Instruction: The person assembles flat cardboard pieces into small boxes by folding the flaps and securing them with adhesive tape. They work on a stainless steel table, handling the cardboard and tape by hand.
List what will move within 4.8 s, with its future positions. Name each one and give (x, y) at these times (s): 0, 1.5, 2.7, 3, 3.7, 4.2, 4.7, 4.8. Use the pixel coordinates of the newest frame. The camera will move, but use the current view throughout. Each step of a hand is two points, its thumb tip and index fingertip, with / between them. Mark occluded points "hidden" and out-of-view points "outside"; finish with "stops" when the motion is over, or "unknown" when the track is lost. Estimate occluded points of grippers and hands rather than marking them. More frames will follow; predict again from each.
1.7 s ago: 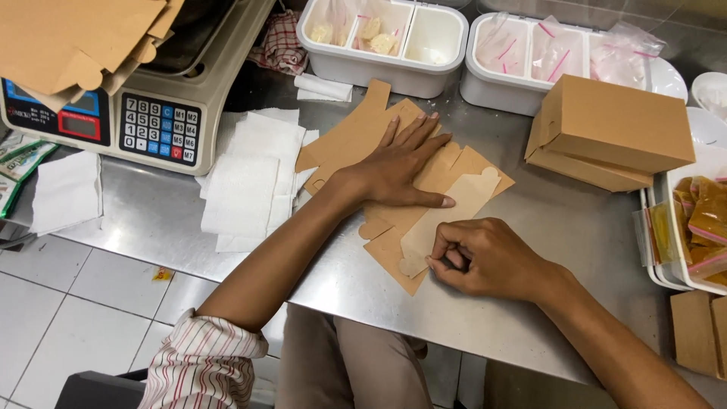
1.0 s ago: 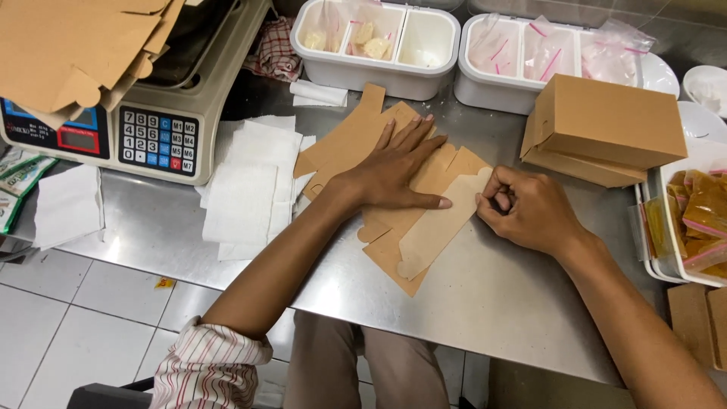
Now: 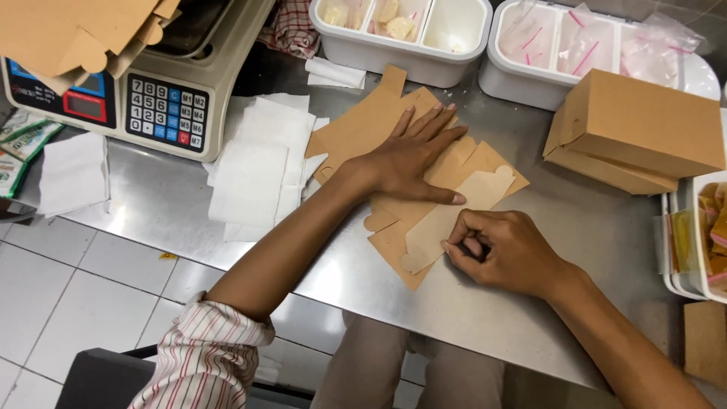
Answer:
flat brown cardboard box blank: (415, 180) (414, 180) (413, 180) (412, 180) (412, 181) (454, 134) (461, 139) (463, 137)
left hand: (468, 207)/(466, 132) (468, 208)/(466, 132) (468, 208)/(466, 132) (468, 208)/(466, 132) (465, 148)/(469, 106) outside (464, 80)/(456, 58) (478, 122)/(481, 98)
right hand: (452, 248)/(458, 244) (456, 248)/(459, 243) (491, 213)/(497, 210) (471, 229)/(475, 226) (470, 241)/(453, 211) (582, 165)/(590, 153) (522, 182)/(542, 157) (520, 185)/(536, 156)

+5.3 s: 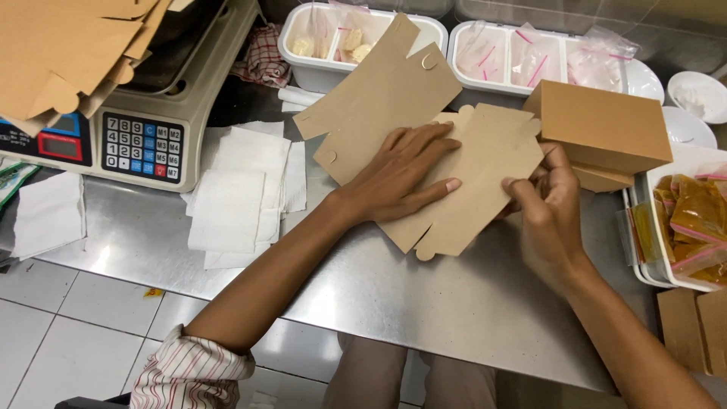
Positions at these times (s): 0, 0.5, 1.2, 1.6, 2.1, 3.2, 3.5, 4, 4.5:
flat brown cardboard box blank: (418, 142) (404, 162) (398, 170) stops
left hand: (458, 183)/(461, 146) (460, 213)/(462, 170) (442, 248)/(460, 182) (443, 253)/(462, 181) (438, 258)/(464, 181) unknown
right hand: (508, 177)/(517, 157) (488, 201)/(510, 230) (459, 227)/(463, 228) (456, 235)/(458, 227) (459, 253)/(459, 231) (452, 232)/(456, 221) (457, 244)/(453, 223) (460, 267)/(445, 219) (450, 239)/(445, 208)

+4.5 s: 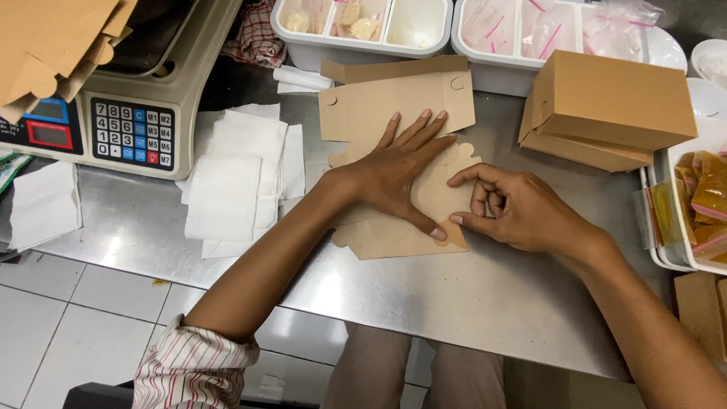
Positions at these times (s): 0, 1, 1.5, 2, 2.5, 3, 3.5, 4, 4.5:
flat brown cardboard box blank: (401, 158) (400, 158) (403, 171) (410, 176) (412, 173) stops
left hand: (438, 243)/(456, 137) (439, 242)/(455, 137) (443, 238)/(456, 135) (373, 288)/(447, 177) (413, 258)/(446, 164) (415, 268)/(443, 165) (418, 286)/(445, 164) (411, 261)/(440, 166) (416, 280)/(440, 168)
right hand: (455, 223)/(449, 191) (466, 248)/(446, 192) (446, 211)/(434, 199) (455, 193)/(450, 192) (433, 221)/(432, 206) (428, 250)/(429, 206) stops

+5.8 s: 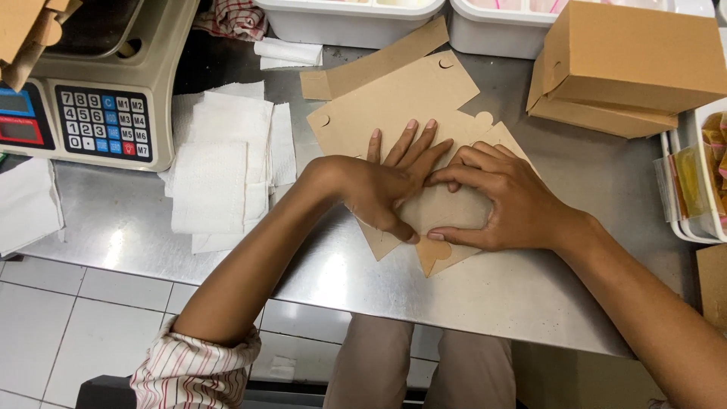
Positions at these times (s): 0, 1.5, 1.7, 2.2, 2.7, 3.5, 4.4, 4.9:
left hand: (416, 247)/(450, 142) (417, 252)/(450, 143) (419, 265)/(449, 142) (420, 280)/(451, 145) (415, 242)/(452, 145) (422, 279)/(450, 142) (415, 244)/(453, 148) (412, 253)/(418, 240)
right hand: (431, 238)/(430, 186) (431, 234)/(428, 184) (430, 234)/(429, 182) (428, 232)/(428, 183) (430, 229)/(430, 185) (431, 233)/(431, 183) (526, 175)/(489, 186) (530, 178)/(515, 195)

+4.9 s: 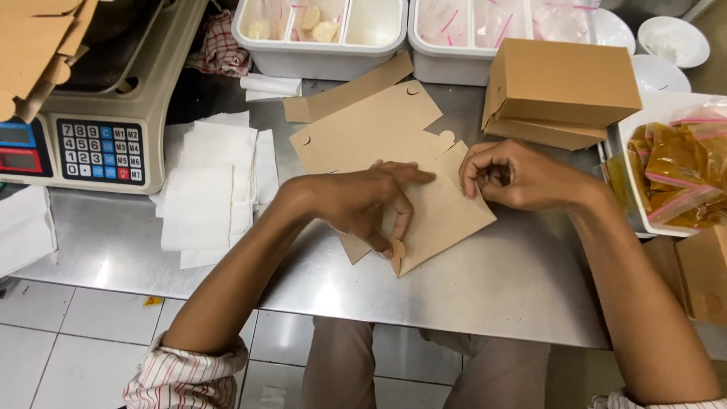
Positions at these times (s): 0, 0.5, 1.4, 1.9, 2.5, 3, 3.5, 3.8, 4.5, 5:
flat brown cardboard box blank: (389, 162) (384, 149) stops
left hand: (385, 258)/(389, 245) (363, 214)/(363, 209) (392, 204)/(397, 177) (421, 198)/(431, 176) (425, 195)/(435, 183) stops
right hand: (485, 187)/(473, 202) (477, 185)/(460, 174) (452, 182)/(472, 177) (456, 180)/(449, 177) (453, 174)/(452, 159) (453, 165)/(454, 156) (456, 189)/(449, 162) (453, 180)/(452, 157) (452, 164)/(453, 151) (458, 185)/(449, 155)

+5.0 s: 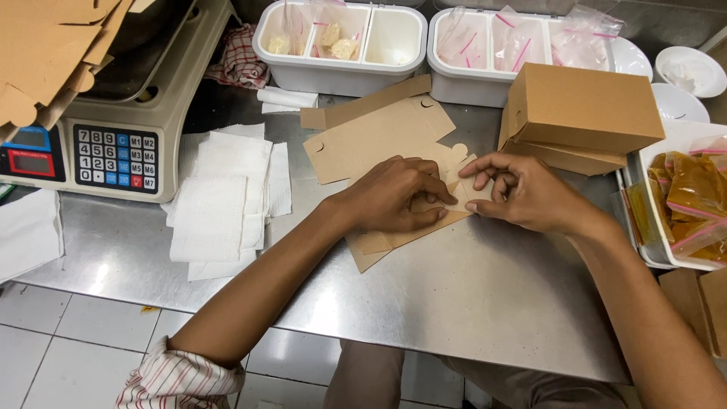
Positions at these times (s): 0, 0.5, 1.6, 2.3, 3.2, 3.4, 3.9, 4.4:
left hand: (440, 214)/(449, 205) (437, 216)/(447, 205) (354, 217)/(383, 211) (381, 231)/(384, 220) (389, 247)/(393, 200) (387, 251)/(393, 199) (376, 232)/(389, 200) (379, 227)/(389, 197)
right hand: (474, 207)/(465, 176) (467, 189)/(465, 172) (461, 183)/(455, 179) (462, 185)/(454, 179) (405, 228)/(427, 172) stops

